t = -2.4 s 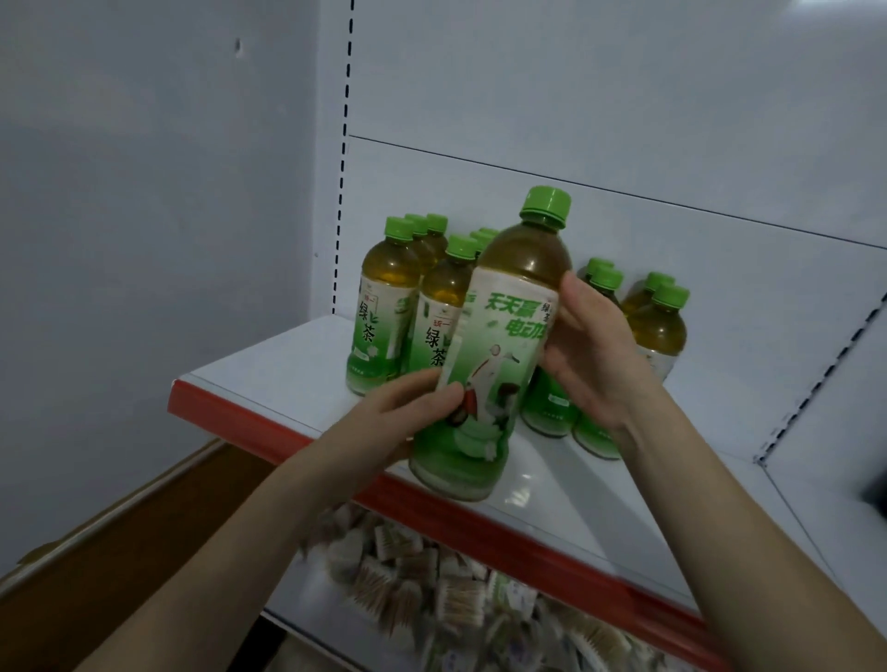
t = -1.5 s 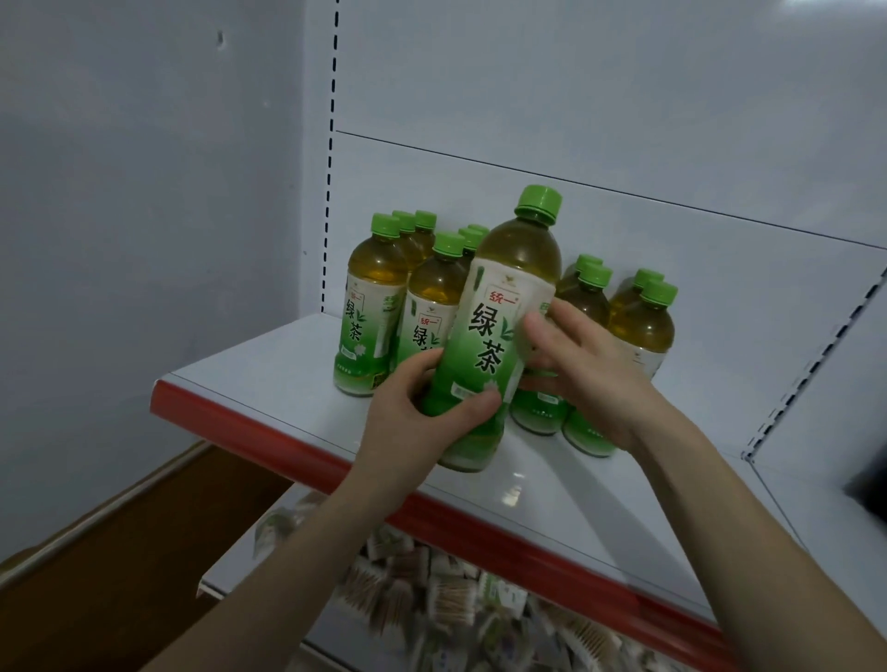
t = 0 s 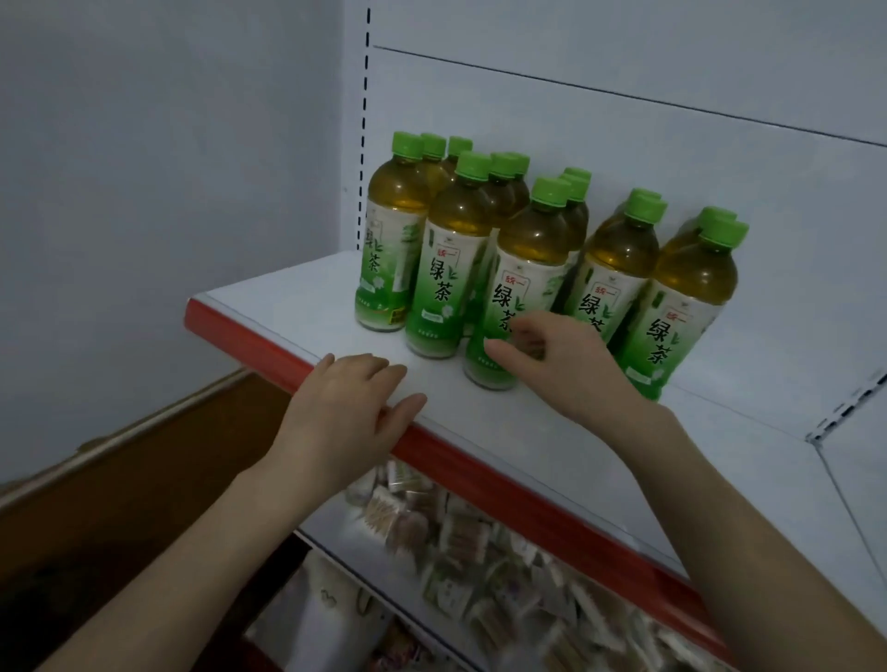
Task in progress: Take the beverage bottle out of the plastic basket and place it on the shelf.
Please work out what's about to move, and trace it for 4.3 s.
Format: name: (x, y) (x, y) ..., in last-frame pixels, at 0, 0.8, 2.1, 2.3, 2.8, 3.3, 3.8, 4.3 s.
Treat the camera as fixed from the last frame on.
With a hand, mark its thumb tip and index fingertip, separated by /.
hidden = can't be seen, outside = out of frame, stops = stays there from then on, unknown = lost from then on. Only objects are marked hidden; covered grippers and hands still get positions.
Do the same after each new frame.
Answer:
green tea bottle: hidden outside outside outside outside outside outside (465, 416)
left hand: (419, 396)/(394, 388) outside outside outside outside outside outside (115, 562)/(48, 516)
right hand: (484, 337)/(507, 337) outside outside outside outside outside outside (441, 414)/(472, 330)

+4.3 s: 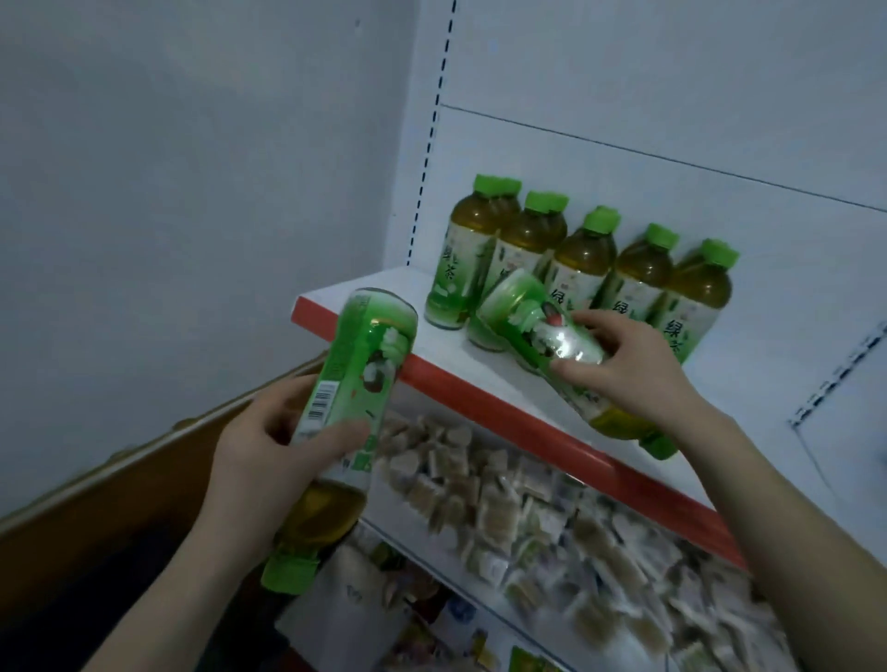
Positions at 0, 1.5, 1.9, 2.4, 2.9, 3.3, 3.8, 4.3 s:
green tea bottle: (571, 359) (665, 349) (636, 334) (630, 330) (639, 338) (635, 320) (630, 315) (667, 298)
green tea bottle: (344, 432) (527, 398) (524, 386) (503, 384) (512, 389) (515, 388) (530, 387) (584, 380)
left hand: (364, 431)/(344, 392) (552, 403)/(517, 354) (543, 391)/(516, 346) (523, 387)/(492, 343) (540, 389)/(503, 347) (545, 388)/(507, 347) (558, 392)/(522, 343) (616, 402)/(587, 338)
right hand: (548, 361)/(564, 308) (705, 365)/(701, 289) (663, 330)/(631, 263) (661, 255)/(657, 227) (669, 262)/(662, 232) (666, 249)/(657, 225) (657, 246)/(657, 216) (622, 304)/(617, 283)

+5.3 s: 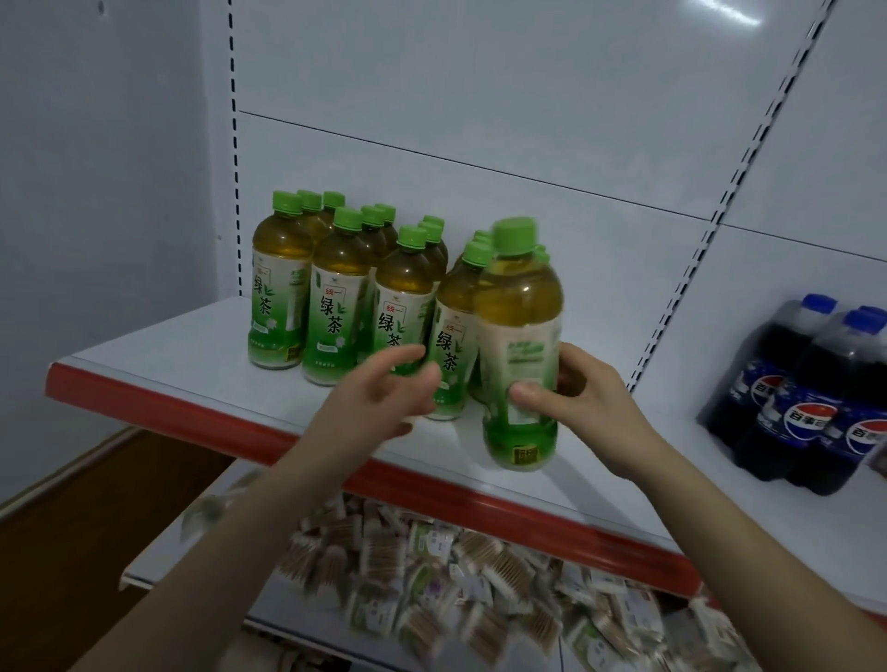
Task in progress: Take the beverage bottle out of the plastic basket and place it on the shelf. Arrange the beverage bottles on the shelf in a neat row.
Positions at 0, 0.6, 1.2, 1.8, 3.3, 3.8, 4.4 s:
green tea bottle: (518, 346) (534, 336) (518, 352) (504, 363) stops
left hand: (445, 357)/(436, 341) (537, 434)/(511, 379) (451, 453)/(417, 465) (457, 443)/(419, 436) outside outside (189, 366)/(183, 325)
right hand: (505, 397)/(508, 355) (520, 368)/(531, 337) (504, 387)/(517, 354) (515, 372)/(517, 363) (26, 515)/(47, 469) outside (270, 355)/(291, 321)

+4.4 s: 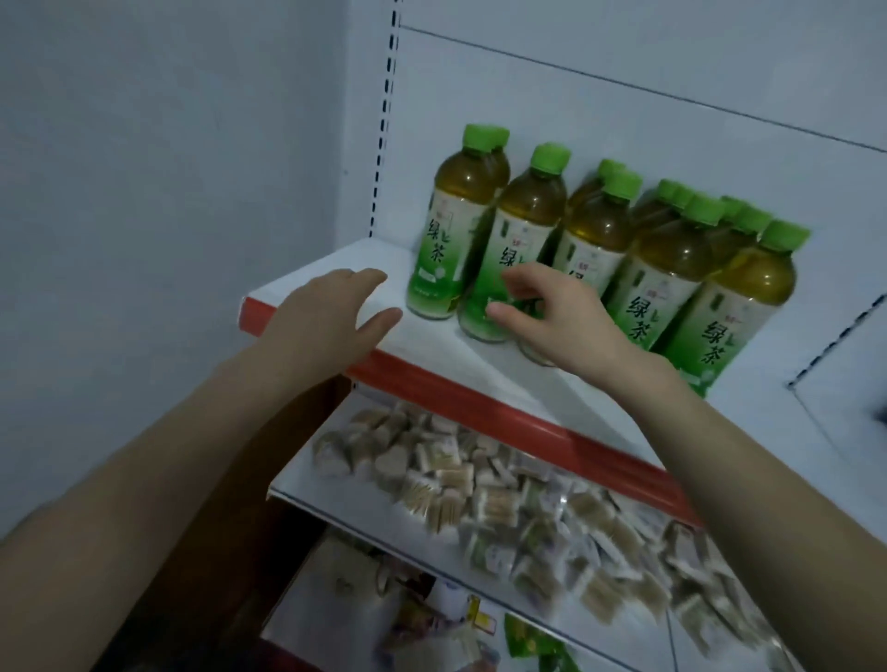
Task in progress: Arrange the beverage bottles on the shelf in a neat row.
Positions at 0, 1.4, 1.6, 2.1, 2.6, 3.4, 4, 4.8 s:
green tea bottle: (453, 223) (465, 248) (464, 250) (463, 246) (463, 244) (462, 239) (463, 235) (456, 224)
green tea bottle: (482, 146) (482, 146) (482, 146) (482, 146) (482, 146) (482, 146) (496, 133) hidden
left hand: (399, 306)/(384, 263) (466, 246)/(455, 185) (465, 249)/(453, 186) (459, 256)/(447, 190) (460, 262)/(450, 198) (449, 273)/(442, 209) stops
right hand: (487, 303)/(496, 268) (484, 129)/(478, 125) (476, 129)/(472, 123) (495, 127)/(492, 124) (479, 130)/(475, 126) (495, 125)/(487, 104) (493, 141)/(485, 128) (469, 129)/(462, 118)

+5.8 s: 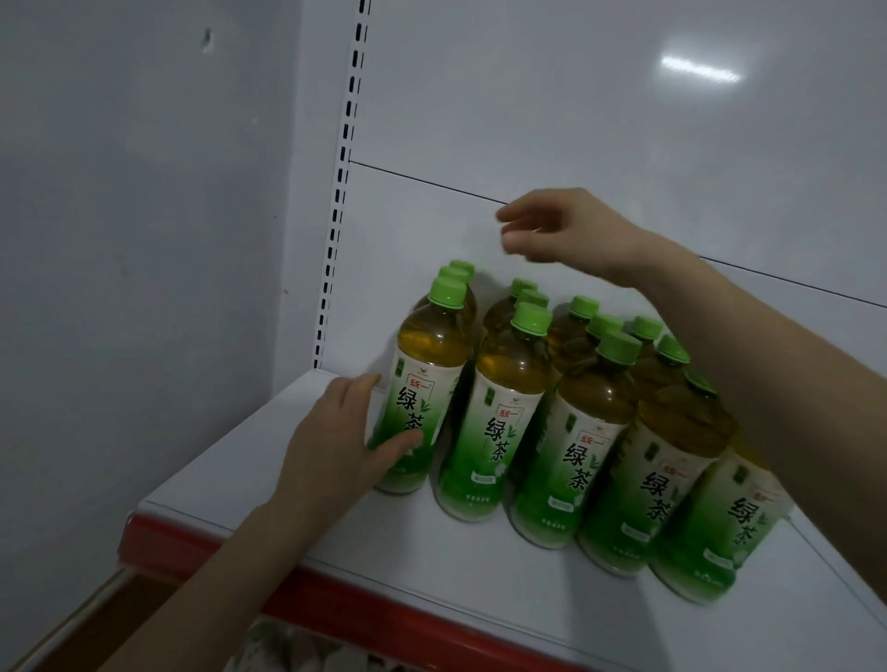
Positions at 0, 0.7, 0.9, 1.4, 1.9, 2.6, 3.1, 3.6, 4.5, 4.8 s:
green tea bottle: (590, 344) (590, 344) (590, 344) (590, 344) (590, 344) (590, 344) (600, 327) (581, 331) hidden hidden
left hand: (423, 432)/(383, 372) (498, 480)/(463, 420) (499, 481)/(464, 421) (490, 475)/(459, 410) (486, 468)/(454, 409) (544, 480)/(501, 449) (570, 508)/(529, 447) (569, 509)/(534, 447) (565, 508)/(529, 455) (543, 532)/(524, 457)
right hand: (503, 238)/(494, 220) (526, 304)/(511, 293) (521, 299)/(508, 288) (535, 278)/(522, 267) (510, 319)/(515, 305) (628, 282)/(625, 276) (600, 318)/(597, 314) (591, 323)/(582, 302) (601, 357)/(585, 319) (603, 358)/(585, 319)

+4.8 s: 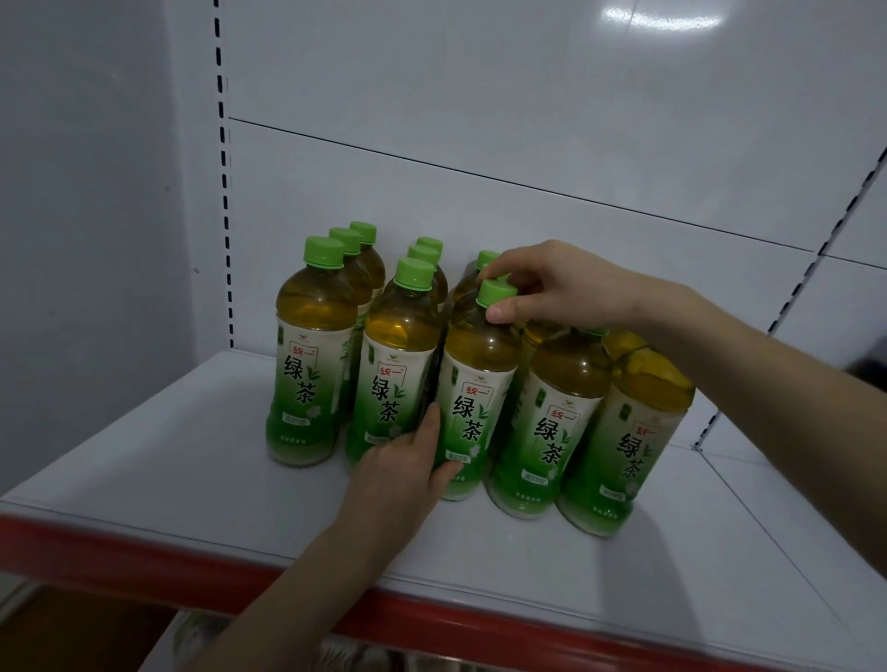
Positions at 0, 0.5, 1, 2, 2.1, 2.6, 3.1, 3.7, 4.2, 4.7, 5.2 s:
left hand: (450, 489)/(428, 417) (522, 471)/(504, 430) (544, 504)/(520, 412) (547, 480)/(520, 413) (547, 480)/(521, 411) (539, 489)/(518, 413) (526, 492)/(507, 422) (535, 490)/(512, 424) (615, 468)/(569, 435) (555, 489)/(554, 408) (551, 490)/(552, 401)
right hand: (482, 310)/(471, 273) (596, 252)/(588, 240) (552, 300)/(544, 276) (545, 264)/(545, 252) (552, 262)/(547, 259) (558, 302)/(543, 276) (575, 325)/(568, 306) (607, 293)/(592, 269) (671, 281)/(659, 279) (574, 304)/(550, 274) (563, 294)/(549, 269)

